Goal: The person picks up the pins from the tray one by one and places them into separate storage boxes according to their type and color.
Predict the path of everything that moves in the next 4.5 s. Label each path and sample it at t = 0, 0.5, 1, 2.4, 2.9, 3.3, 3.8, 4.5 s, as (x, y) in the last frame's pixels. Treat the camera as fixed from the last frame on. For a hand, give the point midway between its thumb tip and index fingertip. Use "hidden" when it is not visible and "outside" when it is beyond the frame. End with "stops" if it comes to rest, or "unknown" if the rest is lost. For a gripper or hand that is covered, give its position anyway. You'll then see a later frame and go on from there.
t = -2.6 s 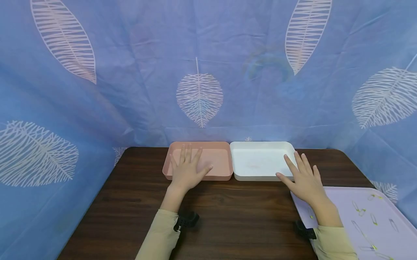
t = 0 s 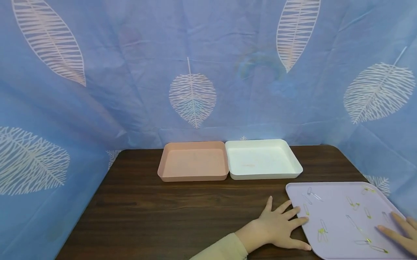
purple tray: (352, 220) (338, 220) (322, 219) (273, 215) (252, 214) (241, 214) (234, 213) (234, 213)
left hand: (316, 232) (304, 233) (286, 231) (235, 227) (216, 225) (204, 225) (197, 224) (193, 210)

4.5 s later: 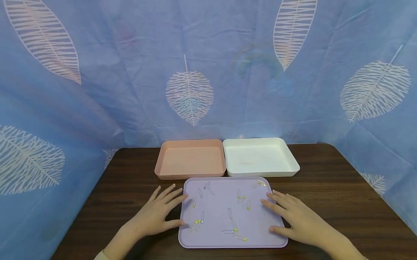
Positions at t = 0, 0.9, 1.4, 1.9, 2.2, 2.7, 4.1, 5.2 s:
left hand: (190, 208) (177, 168) (175, 158) unknown
right hand: (270, 216) (256, 188) (247, 184) (233, 180) (226, 179) (220, 182) (221, 196) (214, 186)

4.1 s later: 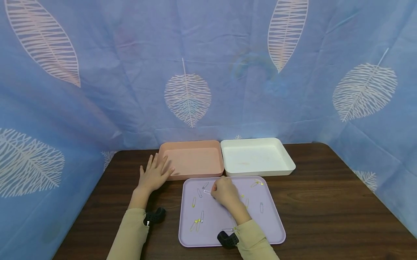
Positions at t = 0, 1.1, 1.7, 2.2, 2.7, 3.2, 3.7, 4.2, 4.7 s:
silver safety pin: (207, 192) (206, 187) (200, 172) (198, 165) (198, 157) stops
right hand: (220, 195) (213, 186) (209, 173) (207, 166) (207, 159) (209, 154) (210, 154) (209, 156) (210, 160)

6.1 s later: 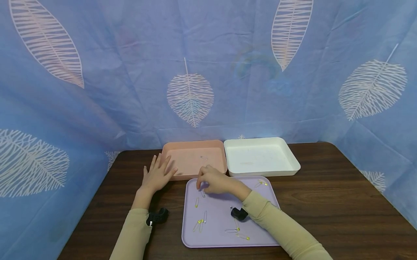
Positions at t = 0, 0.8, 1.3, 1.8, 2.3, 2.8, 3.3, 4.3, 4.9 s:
silver safety pin: (203, 194) (203, 194) (202, 194) (202, 192) (204, 178) (205, 163) (205, 155) (210, 151) (210, 155)
right hand: (206, 190) (209, 192) (213, 191) (213, 190) (212, 178) (215, 163) (215, 156) (219, 149) (218, 149)

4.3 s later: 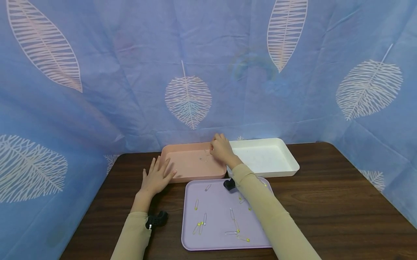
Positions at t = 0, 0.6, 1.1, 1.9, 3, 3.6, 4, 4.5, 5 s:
right hand: (218, 151) (217, 151) (216, 154) (217, 162) (217, 188) (216, 189) (220, 194) stops

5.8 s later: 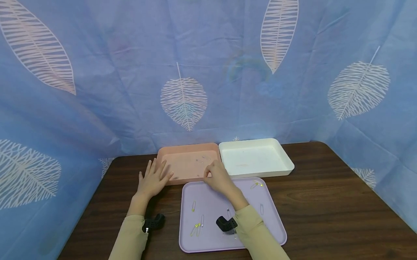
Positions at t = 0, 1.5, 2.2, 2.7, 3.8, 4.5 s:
silver safety pin: (201, 177) (192, 153) (191, 152) (192, 155) hidden (191, 157)
right hand: (210, 179) (201, 155) (197, 149) (195, 149) (195, 164) (199, 188)

